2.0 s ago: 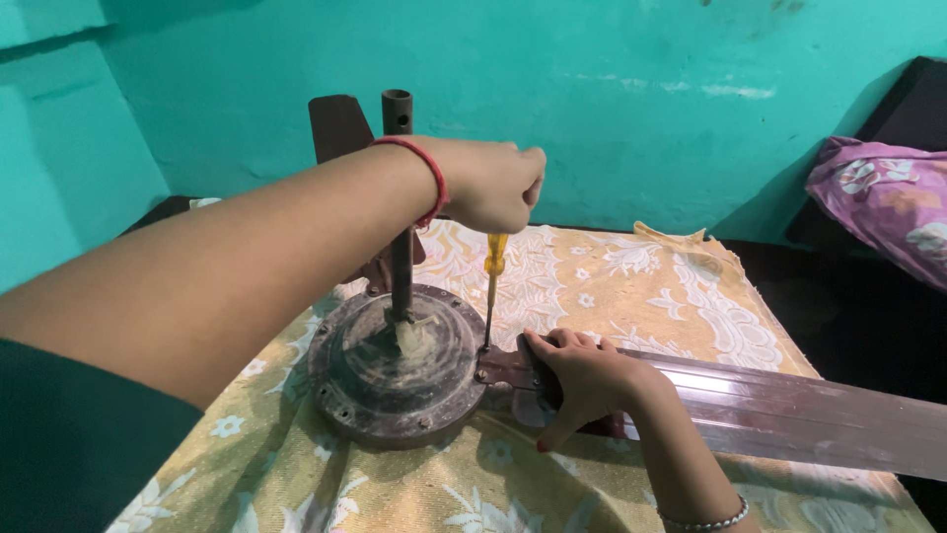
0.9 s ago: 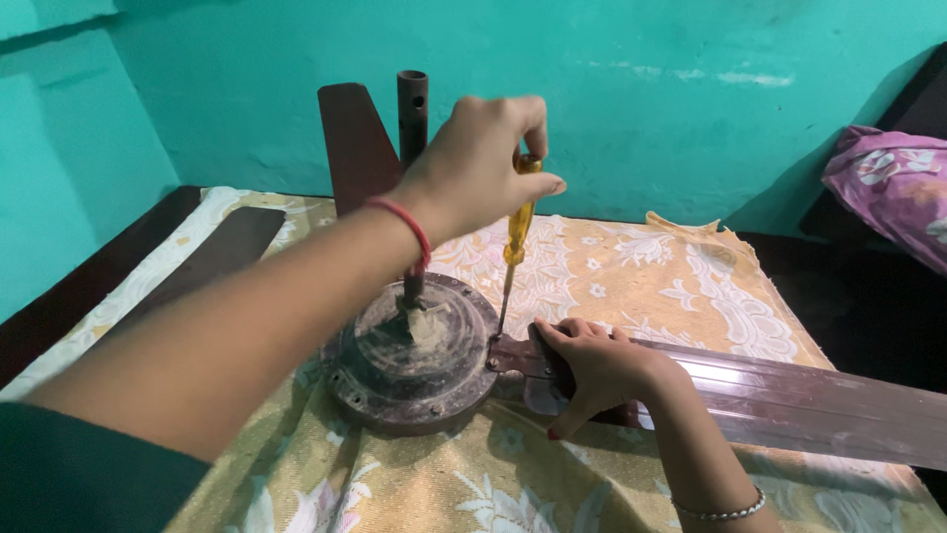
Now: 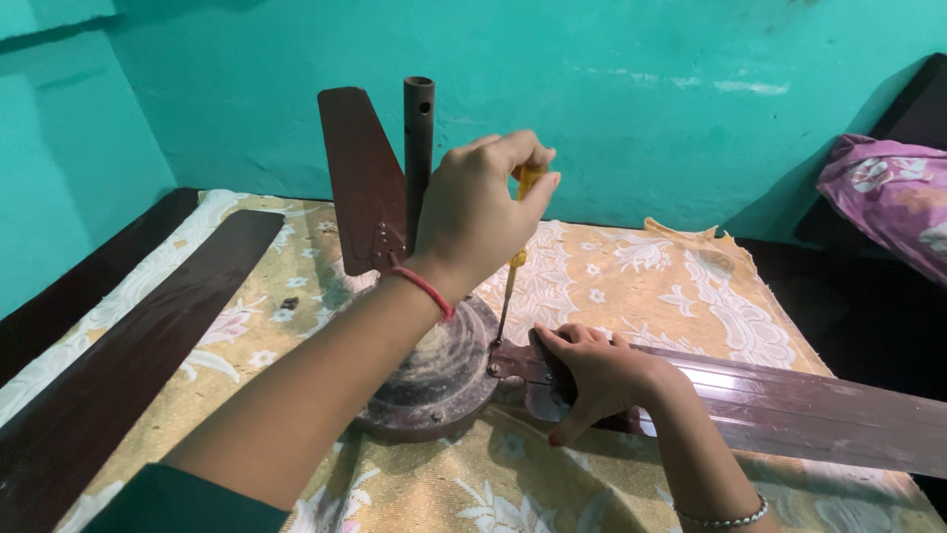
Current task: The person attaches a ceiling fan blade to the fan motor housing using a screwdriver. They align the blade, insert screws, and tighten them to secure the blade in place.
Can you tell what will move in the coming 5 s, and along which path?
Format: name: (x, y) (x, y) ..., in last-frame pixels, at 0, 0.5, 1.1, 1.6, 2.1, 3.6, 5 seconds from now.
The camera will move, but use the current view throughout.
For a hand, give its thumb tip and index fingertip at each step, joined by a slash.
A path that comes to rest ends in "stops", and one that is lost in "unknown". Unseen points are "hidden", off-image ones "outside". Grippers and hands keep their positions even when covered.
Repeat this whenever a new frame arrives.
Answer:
yellow-handled screwdriver: (518, 255) (523, 253) (522, 256) (524, 253) (526, 257) (506, 242) (517, 228)
left hand: (551, 169)/(544, 162) (558, 192)/(544, 164) (558, 182)/(551, 160) (555, 191)/(552, 154) (559, 196)/(553, 160) (530, 200)/(519, 143) (533, 226)/(526, 145)
right hand: (563, 452)/(540, 325) (564, 453)/(541, 324) (565, 456)/(539, 325) (566, 456)/(540, 326) (565, 455)/(540, 324) (560, 452)/(541, 325) (916, 438)/outside

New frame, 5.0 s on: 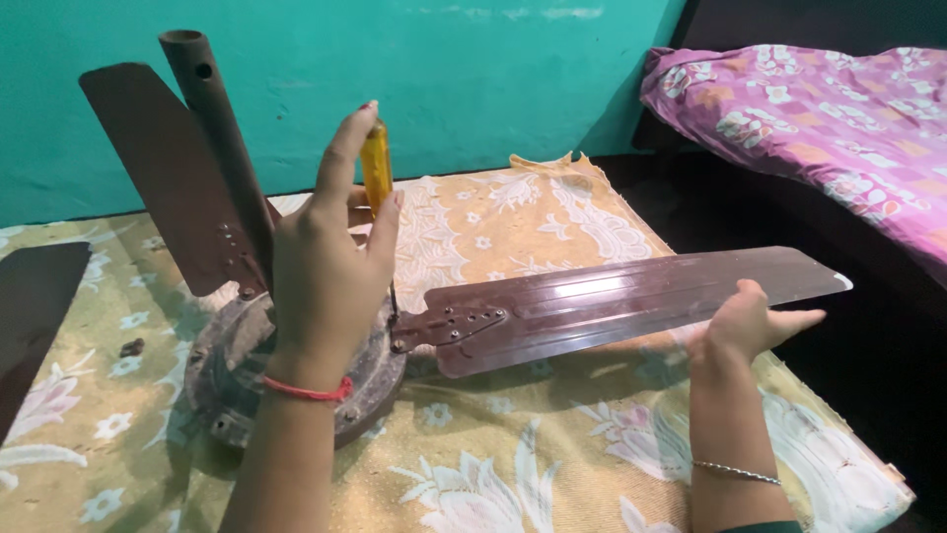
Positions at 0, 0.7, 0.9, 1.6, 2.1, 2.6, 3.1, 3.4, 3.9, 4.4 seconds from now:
yellow-handled screwdriver: (382, 200) (386, 206) (386, 217) (370, 191) (366, 194) (358, 208) (365, 202) (357, 185) (367, 216) (372, 209)
brown ceiling fan blade: (629, 301) (638, 294) (646, 291) (633, 297) (619, 292) (625, 306) (616, 303) stops
left hand: (399, 194)/(365, 107) (404, 199)/(371, 111) (388, 183)/(364, 112) (384, 180)/(367, 121) (387, 182)/(366, 125) (374, 192)/(343, 119) (389, 199)/(350, 125) (373, 184)/(338, 104) (375, 184)/(328, 111) (382, 179)/(342, 109)
right hand: (740, 292)/(808, 309) (658, 283)/(601, 260) (661, 279)/(610, 255) (614, 291)/(575, 270) (573, 307)/(570, 308) (523, 325)/(504, 325) (527, 333)/(513, 328) (522, 345)/(510, 337) (517, 340)/(504, 338) (510, 340)/(503, 337)

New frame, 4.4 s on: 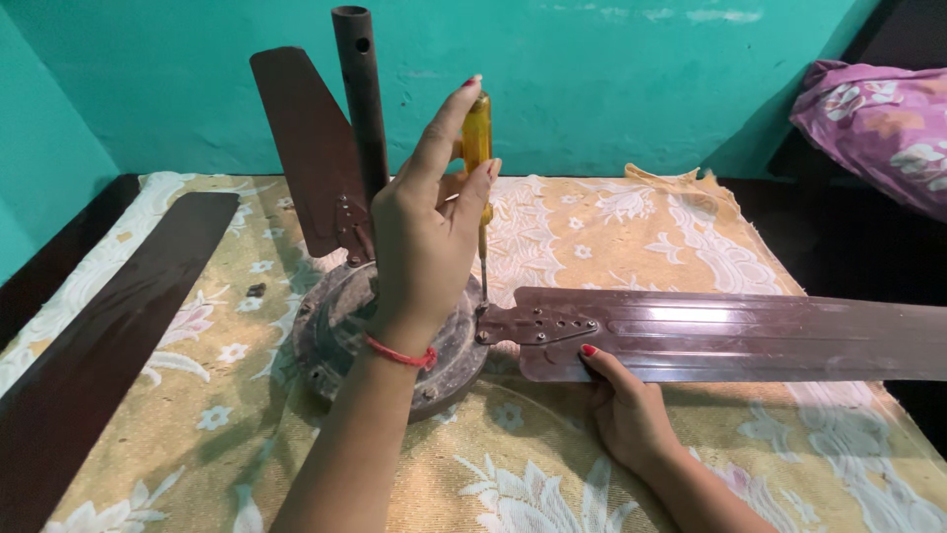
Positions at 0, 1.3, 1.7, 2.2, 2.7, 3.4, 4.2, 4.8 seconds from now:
yellow-handled screwdriver: (481, 190) (479, 188) (479, 195) (495, 177) (504, 164) (487, 172) (497, 178) (494, 179)
left hand: (495, 162)/(471, 83) (493, 162)/(475, 95) (499, 160)/(475, 81) (516, 134)/(499, 88) (533, 153)/(524, 76) (516, 156)/(493, 82) (526, 162)/(514, 87) (519, 161)/(501, 81)

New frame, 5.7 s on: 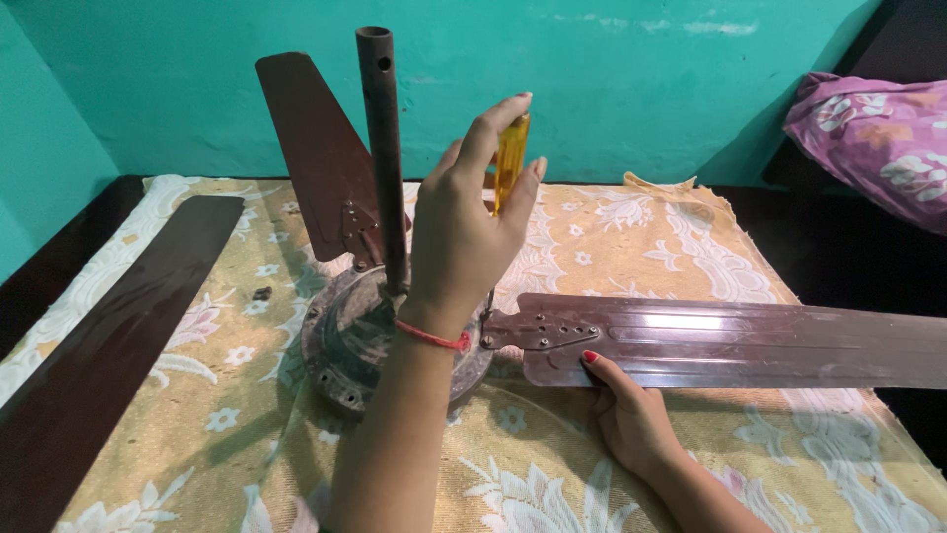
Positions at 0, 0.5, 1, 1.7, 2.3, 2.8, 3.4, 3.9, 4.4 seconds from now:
yellow-handled screwdriver: (505, 192) (498, 190) (496, 191) (503, 191) (504, 186) (505, 185) (501, 184) (527, 195) (504, 186)
left hand: (534, 163)/(519, 101) (525, 148)/(515, 91) (519, 152)/(503, 95) (540, 161)/(523, 87) (535, 170)/(524, 98) (530, 172)/(525, 94) (526, 176)/(523, 96) (560, 185)/(553, 98) (535, 167)/(518, 98)

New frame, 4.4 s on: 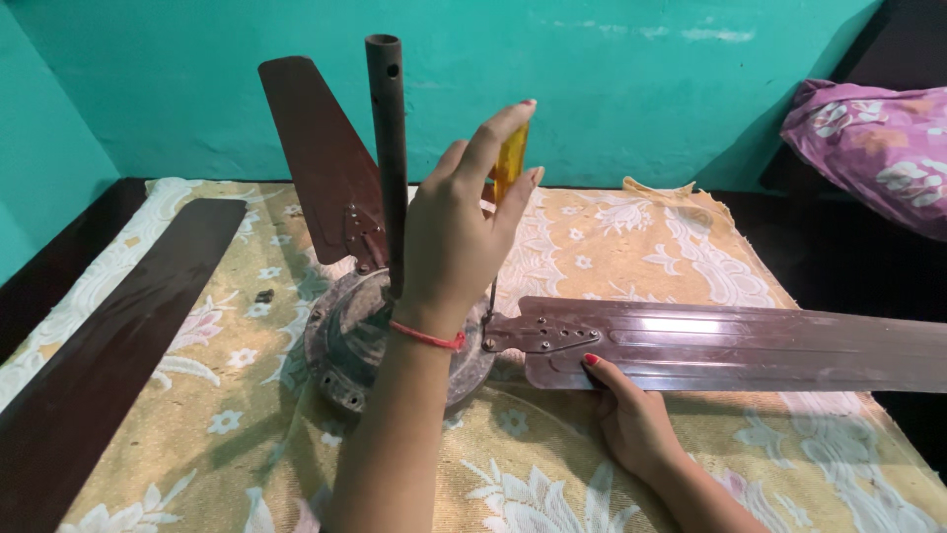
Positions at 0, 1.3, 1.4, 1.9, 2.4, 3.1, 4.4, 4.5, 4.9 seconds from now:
yellow-handled screwdriver: (505, 190) (505, 218) (503, 216) (510, 219) (525, 222) (524, 245) (512, 207) (512, 210) (521, 198)
left hand: (536, 171)/(519, 104) (540, 146)/(516, 133) (539, 143)/(506, 142) (546, 146)/(521, 138) (568, 142)/(551, 140) (589, 152)/(562, 144) (559, 155)/(520, 135) (554, 161)/(515, 146) (557, 178)/(524, 170)
right hand: (596, 362)/(583, 358) (593, 358)/(575, 356) (593, 358)/(575, 356) (592, 359)/(578, 359) (593, 358)/(579, 359) (592, 359)/(578, 359) (594, 358)/(584, 358) (595, 358)/(585, 357) (629, 346)/(614, 346)

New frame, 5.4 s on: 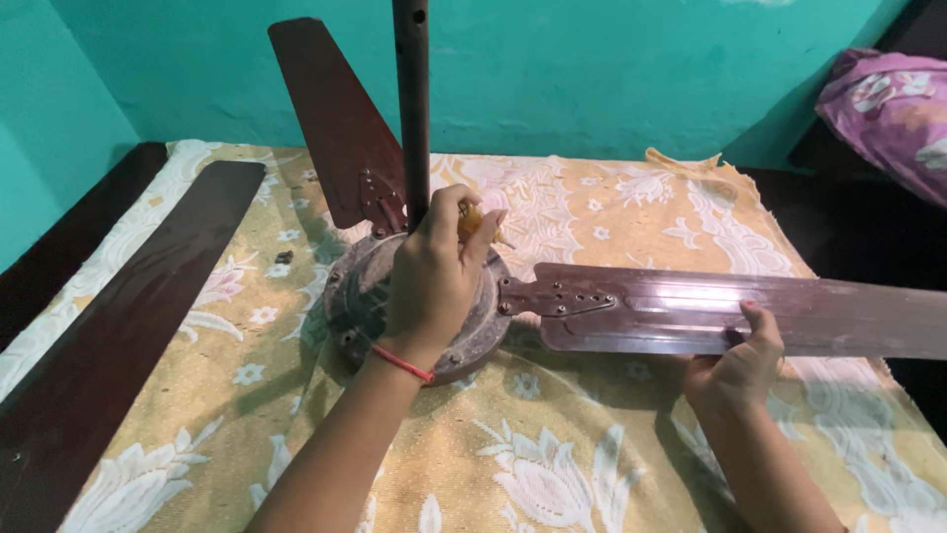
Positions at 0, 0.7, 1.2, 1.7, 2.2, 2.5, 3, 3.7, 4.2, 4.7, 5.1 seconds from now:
yellow-handled screwdriver: (476, 225) (477, 227) (476, 229) (476, 231) (471, 229) (463, 235) (457, 208) (448, 240) (456, 236) (443, 230) (455, 235)
brown ceiling fan blade: (737, 312) (758, 303) (751, 304) (769, 304) (779, 324) (733, 318) (664, 318) (664, 318) (664, 318) (688, 316) (679, 311)
ceiling fan motor housing with downrod: (417, 303) (425, 302) (418, 302) (425, 304) (428, 291) (411, 293) (396, 284) (387, 289) (384, 290) (389, 297) (394, 306)
left hand: (499, 216)/(474, 195) (493, 216)/(467, 199) (493, 214)/(466, 199) (482, 207)/(457, 188) (478, 216)/(452, 194) (476, 229)/(449, 203) (468, 234)/(456, 229) (472, 233)/(448, 210) (480, 232)/(454, 211) (470, 227)/(445, 204) (479, 231)/(453, 207)
right hand: (750, 302)/(741, 295) (756, 301)/(854, 336) (725, 297)/(820, 272) (602, 349)/(599, 298) (602, 365)/(599, 323) (578, 322)/(577, 309) (521, 273)/(507, 261) (515, 267)/(513, 268) (554, 251)/(569, 251) (576, 250)/(587, 251) (560, 254)/(572, 243)

